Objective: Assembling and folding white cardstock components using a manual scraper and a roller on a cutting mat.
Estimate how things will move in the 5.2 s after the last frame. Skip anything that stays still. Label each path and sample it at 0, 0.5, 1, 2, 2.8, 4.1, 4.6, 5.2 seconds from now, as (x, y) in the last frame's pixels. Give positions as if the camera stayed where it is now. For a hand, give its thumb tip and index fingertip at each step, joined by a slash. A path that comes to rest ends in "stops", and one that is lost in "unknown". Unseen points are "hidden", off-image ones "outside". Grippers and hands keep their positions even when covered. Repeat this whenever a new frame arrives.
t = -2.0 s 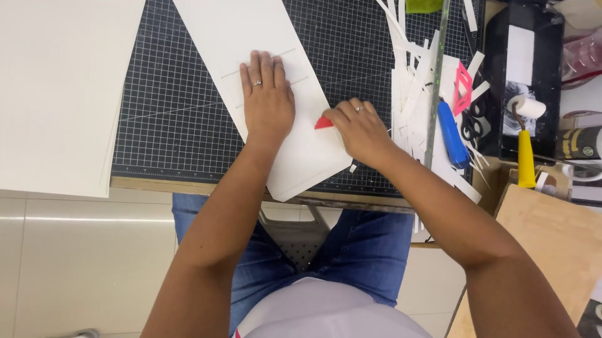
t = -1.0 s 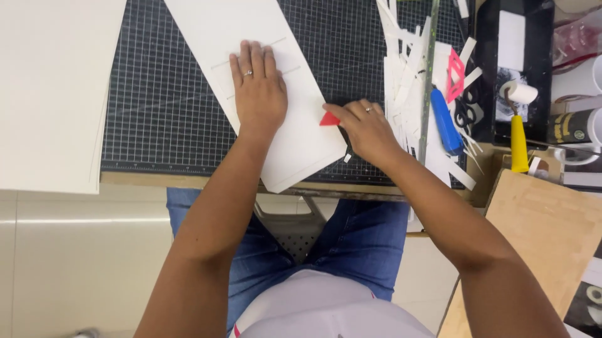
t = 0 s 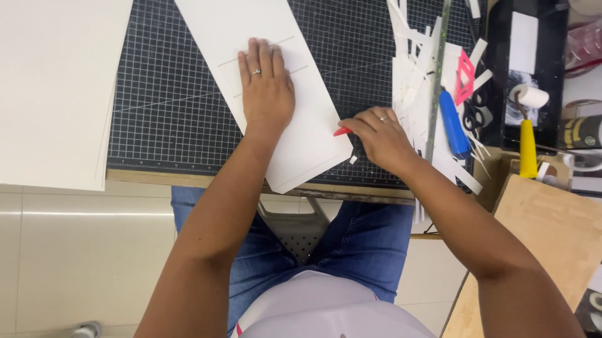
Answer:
red plastic scraper: (343, 131) (313, 69) (314, 59) (319, 66) (327, 100) (319, 63) (313, 60) (303, 36)
right hand: (358, 128)/(343, 123) (332, 73)/(311, 61) (338, 63)/(313, 48) (338, 69)/(316, 54) (361, 102)/(324, 98) (346, 64)/(318, 60) (339, 56)/(313, 54) (330, 36)/(304, 33)

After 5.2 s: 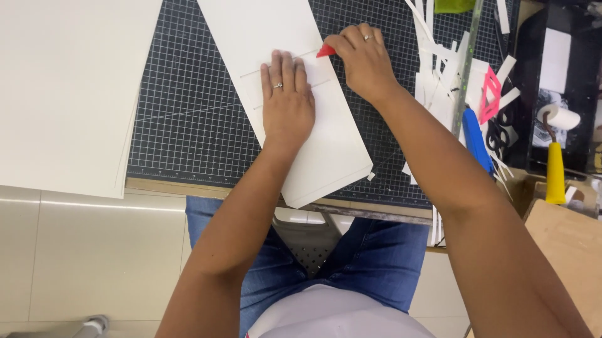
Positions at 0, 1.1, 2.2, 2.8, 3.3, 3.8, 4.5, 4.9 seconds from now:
white creased cardstock cover: (286, 81) (286, 82) (291, 99) (303, 118) (330, 171) (313, 159) (320, 159) (317, 155)
red plastic scraper: (326, 51) (337, 48) (394, 197) (406, 219) (422, 211) (439, 161) (441, 90) (407, 98)
left hand: (308, 86)/(298, 59) (307, 86)/(299, 59) (306, 223)/(318, 191) (312, 229)/(317, 218) (346, 214)/(347, 207) (377, 151)/(361, 148) (378, 138)/(357, 143) (372, 130)/(349, 133)
right hand: (354, 52)/(328, 48) (348, 51)/(337, 37) (392, 172)/(388, 158) (388, 190)/(377, 175) (413, 168)/(399, 158) (463, 130)/(432, 124) (450, 97)/(461, 59) (407, 112)/(429, 59)

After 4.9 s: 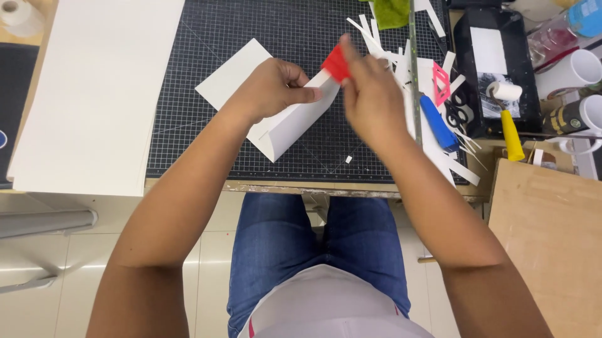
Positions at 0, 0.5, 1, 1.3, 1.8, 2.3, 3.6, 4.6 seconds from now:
white creased cardstock cover: (284, 120) (262, 107) (271, 106) (267, 109) (247, 109) (227, 109) (309, 171) (307, 166)
red plastic scraper: (337, 63) (270, 106) (348, 93) (394, 132) (406, 142) stops
left hand: (322, 94)/(305, 99) (288, 134)/(293, 117) (284, 132)/(278, 114) (244, 109)/(249, 112) (195, 106)/(208, 116) (199, 118)/(210, 122) (339, 104)/(339, 96) (342, 88)/(340, 89)
right hand: (346, 79)/(346, 34) (286, 127)/(276, 76) (351, 105)/(355, 70) (391, 142)/(400, 120) (342, 109)/(370, 80) (366, 176)/(370, 162) (351, 110)/(354, 107) (349, 120)/(356, 101)

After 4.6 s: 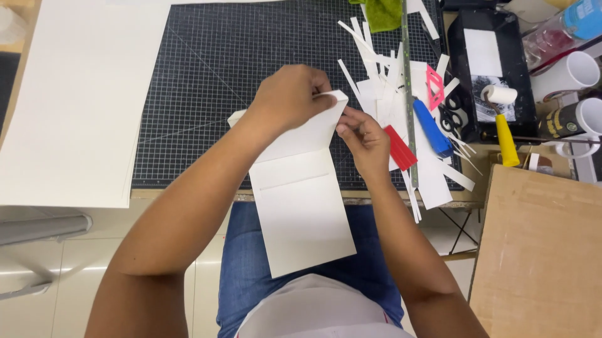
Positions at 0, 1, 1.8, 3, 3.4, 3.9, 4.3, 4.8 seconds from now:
red plastic scraper: (400, 147) (350, 123) (319, 122) (313, 116) (319, 135) (305, 83) (309, 109) (319, 138)
left hand: (328, 98)/(326, 99) (309, 139)/(297, 114) stops
right hand: (338, 128)/(345, 109) (355, 128)/(352, 114) (327, 125)/(321, 116) (323, 120)/(318, 109) (329, 139)/(320, 126) (316, 93)/(309, 75) (320, 118)/(312, 105) (329, 145)/(321, 130)

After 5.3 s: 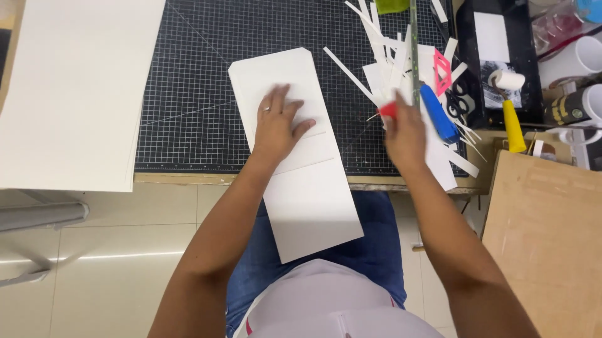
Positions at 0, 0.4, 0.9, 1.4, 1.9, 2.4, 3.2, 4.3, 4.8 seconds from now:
white creased cardstock cover: (295, 152) (290, 155) (301, 126) (317, 117) (325, 125) (332, 132) (327, 138) (324, 141) (323, 145)
red plastic scraper: (388, 111) (427, 135) stops
left hand: (312, 121)/(300, 104) (243, 111)/(227, 98) (249, 60)/(230, 38) (305, 27)/outside (373, 65)/(396, 39) (403, 88)/(393, 88) (394, 84)/(383, 81) (391, 86)/(381, 85) (393, 90)/(392, 95)
right hand: (386, 119)/(395, 94) (328, 103)/(326, 94) (348, 77)/(355, 68) (391, 87)/(396, 74) (387, 103)/(391, 91) (398, 112)/(415, 115) (394, 107)/(408, 104) (391, 104)/(416, 99) (392, 109)/(394, 104)

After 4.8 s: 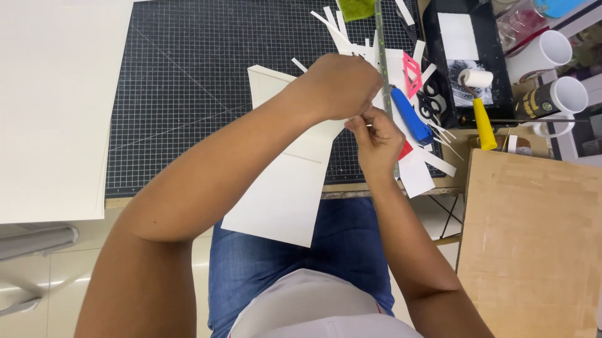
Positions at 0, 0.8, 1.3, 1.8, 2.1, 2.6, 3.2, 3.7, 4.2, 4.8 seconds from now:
white creased cardstock cover: (290, 158) (290, 155) (288, 152) (270, 154) (270, 152) (275, 152) (275, 152) (279, 153) (280, 153) (288, 153)
left hand: (353, 98)/(353, 103) (368, 105)/(368, 122) (254, 80)/(208, 18) (255, 78)/(248, 66) (254, 77)/(245, 64) (246, 77)/(247, 68) (250, 81)/(252, 73) (250, 77)/(252, 70) (252, 79)/(253, 75) (293, 88)/(283, 88)
right hand: (355, 117)/(356, 112) (368, 129)/(382, 148) (352, 115)/(356, 111) (288, 79)/(288, 75) (291, 75)/(292, 80) (293, 76)/(294, 80) (292, 76)/(295, 81) (291, 78)/(293, 81) (293, 84)/(295, 84) (307, 95)/(307, 93)

